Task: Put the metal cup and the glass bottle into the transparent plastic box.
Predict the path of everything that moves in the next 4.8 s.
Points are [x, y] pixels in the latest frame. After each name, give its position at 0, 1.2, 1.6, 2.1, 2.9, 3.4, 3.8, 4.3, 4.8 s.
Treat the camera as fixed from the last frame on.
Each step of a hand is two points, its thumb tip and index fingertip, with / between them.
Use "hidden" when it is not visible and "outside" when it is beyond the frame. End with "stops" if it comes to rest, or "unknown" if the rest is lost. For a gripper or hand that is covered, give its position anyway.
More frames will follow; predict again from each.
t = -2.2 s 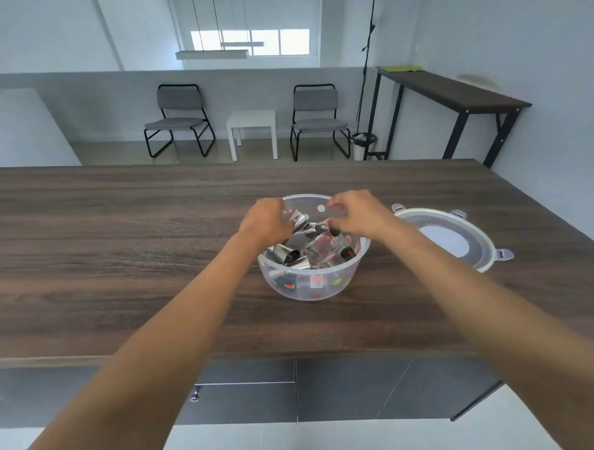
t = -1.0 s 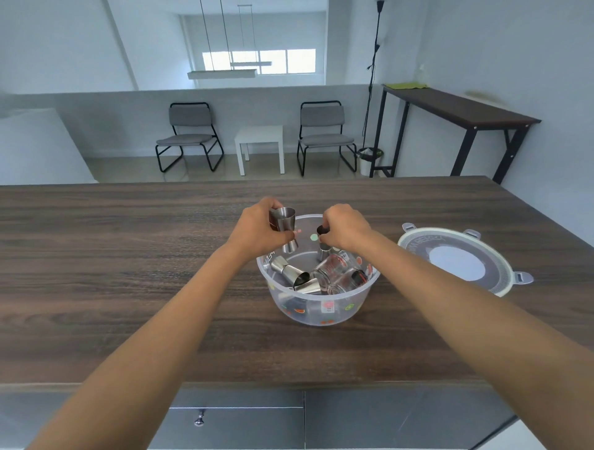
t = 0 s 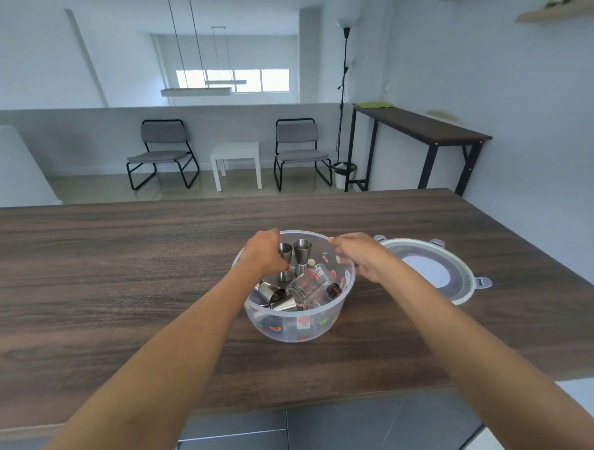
steel jigger cup: [267, 293] [272, 296] [272, 291] [267, 271] hidden hidden [265, 272] stops
steel jigger cup: [285, 304] [283, 305] [279, 304] [279, 300] [257, 286] [243, 286] [251, 281] stops
left hand: [286, 266]/[276, 248] [276, 290]/[270, 289] [272, 277]/[267, 285] [264, 254]/[251, 254] [218, 239]/[246, 262] [217, 241]/[246, 264] [234, 225]/[236, 254] [284, 310]/[280, 306] [288, 333]/[287, 322]
right hand: [328, 239]/[328, 244] [289, 307]/[305, 300] [283, 304]/[290, 300] [286, 295]/[289, 285] [266, 283]/[261, 276] [261, 268]/[255, 265] [276, 253]/[271, 238] [336, 265]/[330, 261] [321, 279]/[315, 256]

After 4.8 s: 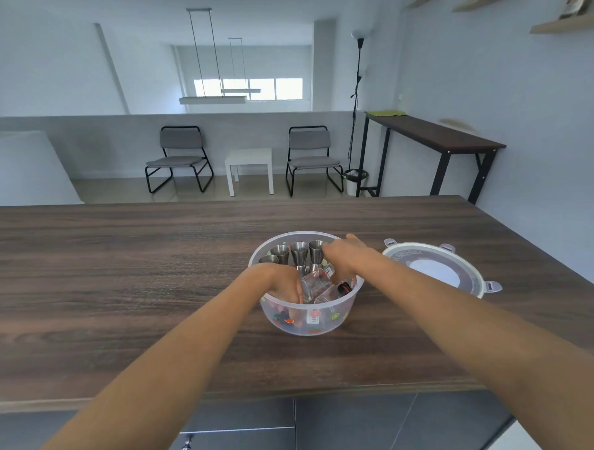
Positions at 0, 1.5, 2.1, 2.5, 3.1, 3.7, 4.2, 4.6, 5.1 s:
glass dropper bottle with black cap: [336, 291] [329, 265] [328, 263] [339, 270] stops
glass dropper bottle with black cap: [295, 314] [299, 271] [305, 257] [334, 250] [331, 257] stops
measuring shot glass with red print: [315, 285] [315, 285] [315, 285] [315, 285] [315, 285] [309, 290] [301, 287] [302, 286] [293, 279]
measuring shot glass with red print: [327, 297] [327, 297] [327, 297] [327, 297] [327, 297] [331, 298] [336, 292] [326, 287] [315, 277]
left hand: [300, 326]/[300, 317] [289, 269]/[291, 262] [301, 253]/[296, 243] [338, 257]/[340, 244] [341, 264]/[334, 249] [313, 297]/[303, 286] [304, 289]/[295, 286] [294, 279]/[295, 279] [284, 269]/[283, 272]
right hand: [332, 278]/[327, 256] [339, 251]/[337, 255] [325, 231]/[337, 229] [364, 260]/[358, 262] [361, 269]/[355, 269] [333, 290]/[345, 280] [331, 287]/[333, 285] [334, 285]/[327, 288] [329, 268]/[322, 274]

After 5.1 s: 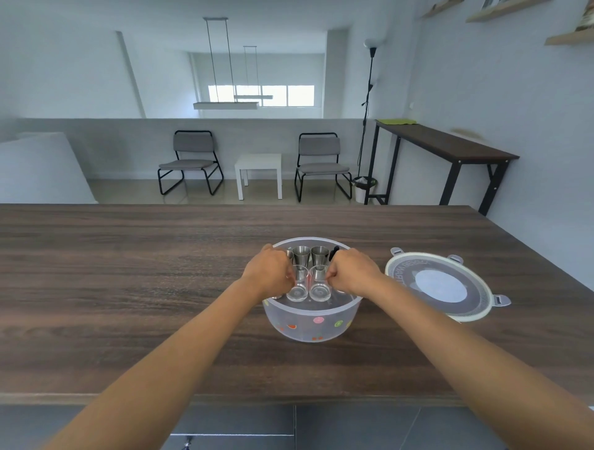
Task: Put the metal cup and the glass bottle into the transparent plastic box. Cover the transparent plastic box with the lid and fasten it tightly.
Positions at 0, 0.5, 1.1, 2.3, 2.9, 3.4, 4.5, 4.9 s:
round plastic lid with clips: [439, 286] [439, 286] [439, 286] [442, 285] [458, 291] [473, 246] [346, 242] [313, 263]
left hand: [288, 274]/[288, 277] [289, 272]/[292, 267] [266, 246]/[269, 261] [430, 266]/[424, 271] [403, 280]/[403, 282] [398, 220]/[416, 256] [298, 230]/[295, 230] [262, 258]/[267, 256]
right hand: [333, 275]/[327, 281] [324, 275]/[319, 275] [350, 244]/[349, 253] [490, 302]/[485, 298] [496, 309]/[501, 306] [521, 271]/[523, 259] [403, 245]/[385, 234] [360, 263]/[344, 251]

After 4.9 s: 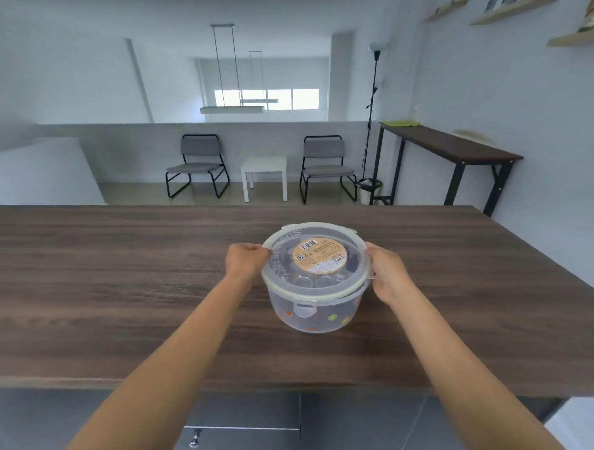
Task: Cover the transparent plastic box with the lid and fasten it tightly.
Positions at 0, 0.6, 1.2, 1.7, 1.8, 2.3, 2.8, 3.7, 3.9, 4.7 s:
left hand: [268, 254]/[273, 252] [272, 254]/[276, 260] [275, 254]/[267, 242] [307, 257]/[305, 241] [307, 257]/[305, 241] [307, 257]/[306, 241] [307, 257]/[305, 240] [307, 259]/[306, 242] [307, 260]/[306, 242] [277, 268]/[260, 260]
right hand: [362, 259]/[347, 247] [365, 265]/[362, 253] [366, 256]/[367, 251] [354, 274]/[374, 255] [356, 276]/[376, 256] [344, 276]/[357, 255] [310, 306]/[324, 278] [308, 301]/[327, 284] [308, 299]/[326, 283] [311, 306]/[346, 259]

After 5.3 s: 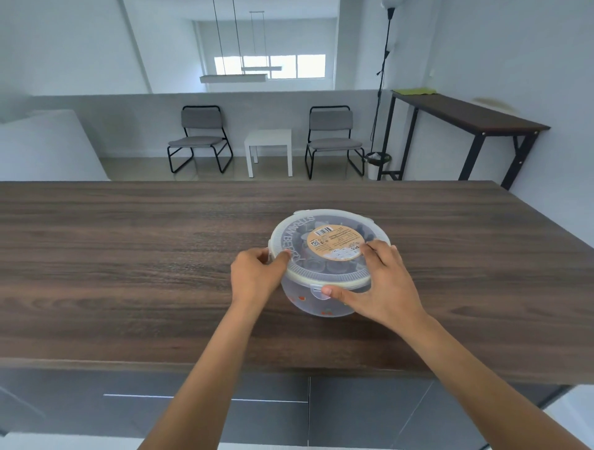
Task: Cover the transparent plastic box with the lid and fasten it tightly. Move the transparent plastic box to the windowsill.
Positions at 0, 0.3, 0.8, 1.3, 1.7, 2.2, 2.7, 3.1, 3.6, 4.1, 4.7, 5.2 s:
transparent plastic box: [327, 270] [327, 270] [327, 270] [327, 270] [327, 270] [327, 270] [327, 270] [327, 270] [331, 268] [330, 271] [230, 266] outside
round plastic lid with clips: [329, 246] [329, 247] [330, 246] [330, 250] [330, 249] [328, 245] [330, 247] [330, 247] [332, 243] [329, 245] [224, 236] outside
left hand: [286, 248]/[282, 259] [287, 248]/[282, 259] [323, 233]/[317, 212] [324, 234]/[325, 215] [324, 234]/[324, 216] [319, 227]/[313, 212] [320, 219]/[308, 211] [320, 218]/[306, 212] [298, 240]/[283, 232] [298, 249]/[294, 258] [187, 251]/[183, 261] unknown
right hand: [324, 288]/[360, 247] [324, 288]/[358, 247] [350, 259]/[357, 234] [355, 217]/[351, 218] [354, 217]/[354, 213] [346, 260]/[330, 241] [347, 258]/[330, 241] [347, 257]/[330, 242] [358, 252]/[394, 240] [355, 257]/[362, 261] [252, 237]/[266, 238] outside

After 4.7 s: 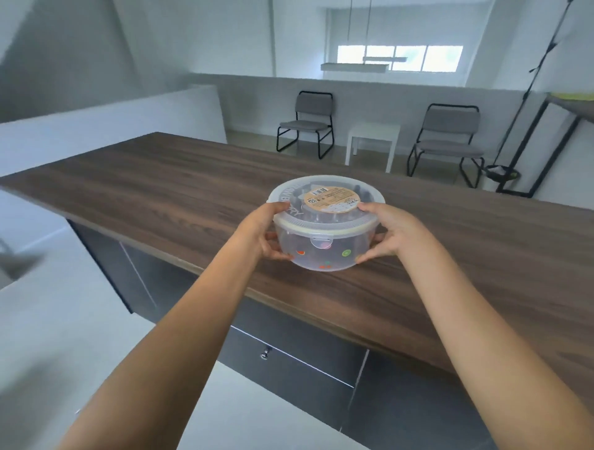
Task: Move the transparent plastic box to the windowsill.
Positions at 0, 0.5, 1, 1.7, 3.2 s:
transparent plastic box: [325, 230] outside hidden hidden hidden
round plastic lid with clips: [326, 203] outside hidden hidden hidden
left hand: [294, 207]/[288, 216] outside unknown
right hand: [350, 210]/[361, 216] outside/[32, 267] unknown

